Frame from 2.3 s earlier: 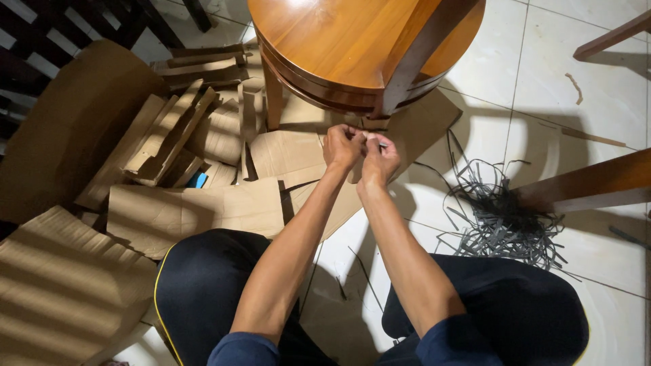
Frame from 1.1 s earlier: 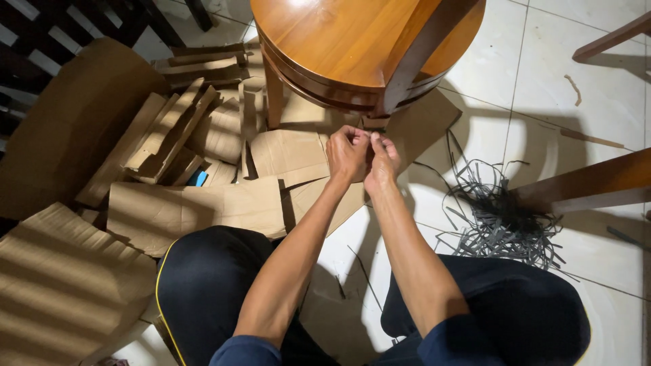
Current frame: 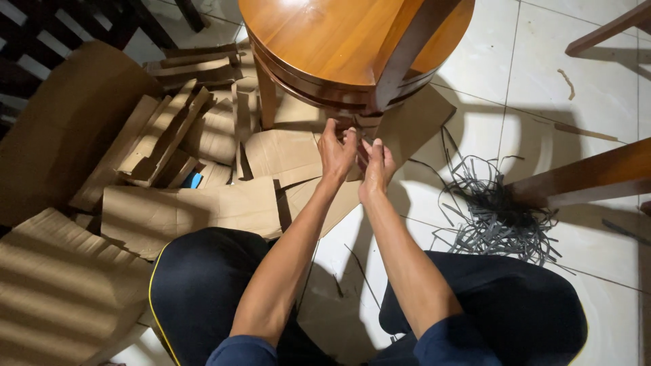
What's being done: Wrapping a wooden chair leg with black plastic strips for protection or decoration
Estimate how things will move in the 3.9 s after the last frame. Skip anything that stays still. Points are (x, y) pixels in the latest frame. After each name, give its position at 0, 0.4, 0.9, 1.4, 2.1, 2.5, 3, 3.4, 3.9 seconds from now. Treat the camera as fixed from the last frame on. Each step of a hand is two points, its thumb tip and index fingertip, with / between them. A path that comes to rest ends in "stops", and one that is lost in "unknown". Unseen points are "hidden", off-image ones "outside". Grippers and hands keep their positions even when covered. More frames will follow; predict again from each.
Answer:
black plastic strip: hidden hidden hidden hidden (432, 195) (335, 220) (344, 206) (388, 155) (350, 144)
left hand: (350, 131)/(344, 130) (350, 138)/(345, 129) (314, 191)/(308, 182) (315, 223)/(311, 211) (328, 220)/(323, 209) (327, 195)/(337, 202) (331, 218)/(333, 221) (354, 162)/(338, 138) (355, 149)/(344, 147)
right hand: (381, 140)/(377, 142) (386, 150)/(372, 152) (389, 219)/(391, 220) (429, 225)/(432, 221) (413, 217)/(419, 203) (328, 254)/(326, 244) (349, 194)/(343, 190) (390, 159)/(404, 151) (352, 150)/(369, 154)

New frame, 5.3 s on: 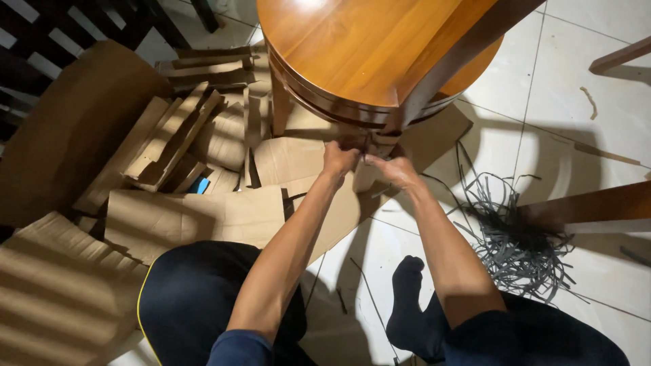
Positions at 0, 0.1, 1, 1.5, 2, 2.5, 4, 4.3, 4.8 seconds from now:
black plastic strip: (364, 153) (360, 151) (358, 150) (378, 157) (369, 163) (366, 165) (367, 164) (369, 163) (369, 150)
left hand: (360, 153)/(350, 147) (357, 153)/(348, 148) (344, 145)/(345, 148) (363, 156)/(365, 157) (357, 166)/(359, 165) (370, 185)/(369, 182) (358, 169)/(358, 165) (364, 160)/(363, 158) (369, 156)/(370, 156)
right hand: (358, 157)/(379, 167) (359, 159)/(379, 166) (359, 159)/(381, 169) (399, 164)/(393, 168) (376, 173)/(372, 168) (373, 164)/(369, 158) (378, 168)/(375, 167) stops

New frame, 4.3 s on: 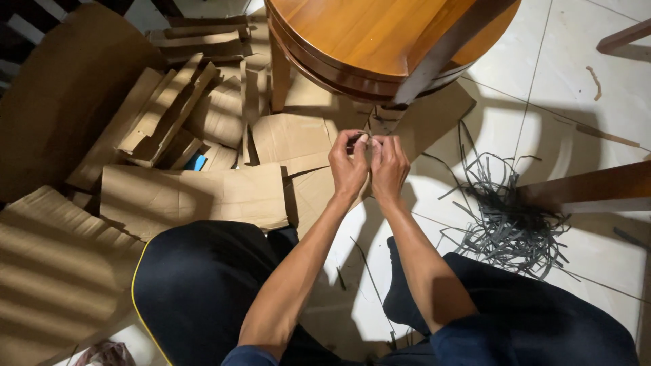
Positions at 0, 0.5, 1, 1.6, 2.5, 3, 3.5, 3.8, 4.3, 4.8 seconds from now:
black plastic strip: (370, 139) (370, 126) (369, 130) (369, 134) (377, 130) (378, 129) (380, 133) (369, 142) (373, 137) (378, 141)
left hand: (365, 135)/(364, 133) (369, 133)/(371, 133) (367, 137)/(367, 133) (352, 134)/(354, 135) (348, 123)/(345, 121) (366, 139)/(356, 131) (365, 133)/(360, 137) (365, 136)/(367, 135) (371, 141)/(372, 136) (371, 139)/(372, 136)
right hand: (375, 142)/(373, 144) (377, 141)/(375, 140) (375, 141)/(371, 137) (383, 143)/(381, 139) (399, 143)/(402, 150) (402, 136)/(397, 138) (398, 144)/(394, 147) (367, 155)/(363, 157) (375, 143)/(380, 140) (375, 140)/(377, 141)

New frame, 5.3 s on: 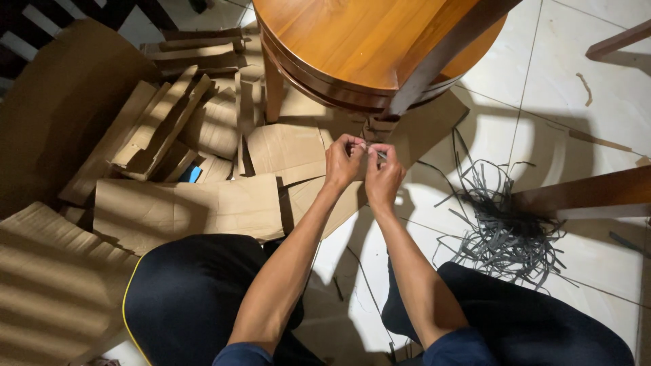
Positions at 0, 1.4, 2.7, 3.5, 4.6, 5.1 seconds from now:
black plastic strip: (369, 149) (363, 144) (366, 142) (390, 145) stops
left hand: (363, 148)/(364, 145) (359, 143)/(363, 141) (357, 145)/(357, 144) (323, 214)/(313, 202) (377, 235)/(370, 220) (403, 256)/(400, 244)
right hand: (371, 153)/(371, 151) (365, 153)/(366, 145) (381, 146)/(377, 145) (398, 233)/(404, 234) (402, 229)/(407, 222) (466, 238)/(473, 231)

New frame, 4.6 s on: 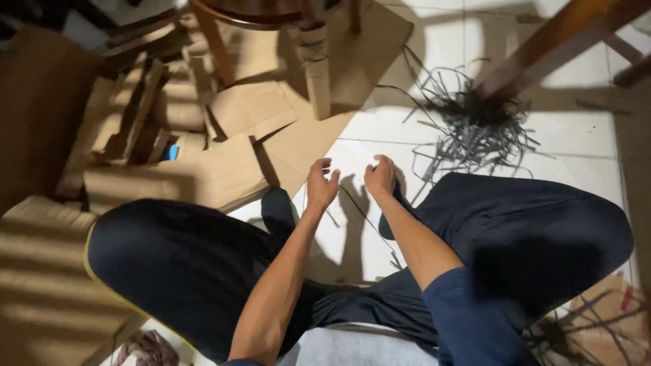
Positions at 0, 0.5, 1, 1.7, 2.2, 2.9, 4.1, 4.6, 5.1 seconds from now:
black plastic strip: hidden hidden (442, 122) (325, 142) (295, 156) (358, 101) (324, 113) (325, 130) (318, 125)
left hand: (338, 171)/(330, 160) (371, 187)/(367, 178) (364, 181)/(359, 174) (328, 151)/(325, 148) (284, 151)/(287, 149) (326, 113)/(302, 100) (300, 109)/(309, 105) (302, 125)/(313, 122) (309, 123)/(320, 125)
right hand: (370, 166)/(374, 159) (433, 160)/(440, 152) (438, 141)/(442, 127) (332, 161)/(329, 153) (314, 163)/(312, 167) (362, 107)/(361, 107) (338, 125)/(355, 130) (343, 122)/(339, 113) (331, 121)/(324, 113)

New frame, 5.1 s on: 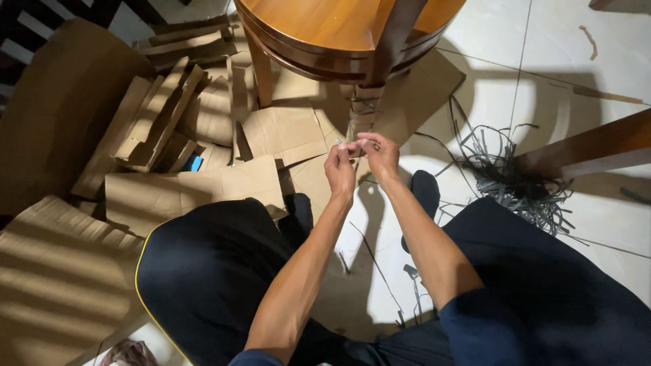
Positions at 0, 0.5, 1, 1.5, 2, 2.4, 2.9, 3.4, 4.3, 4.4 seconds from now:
black plastic strip: (352, 146) (341, 151) (342, 152) (346, 142) (350, 129) (351, 133) (349, 143) (360, 131) stops
left hand: (345, 145)/(356, 148) (350, 156)/(358, 158) (344, 151)/(330, 146) (341, 140)/(338, 136) (352, 134)/(354, 135) (348, 140)/(353, 133) (346, 144)/(347, 142) (341, 126)/(338, 129) (342, 131)/(342, 123) (341, 131)/(342, 123)
right hand: (365, 143)/(360, 134) (354, 138)/(352, 133) (352, 138)/(352, 136) (353, 141)/(348, 141) (352, 141)/(351, 143) (354, 140)/(353, 138) (354, 145)/(353, 141) (379, 139)/(381, 141) (372, 139)/(364, 140) (372, 135)/(365, 139)

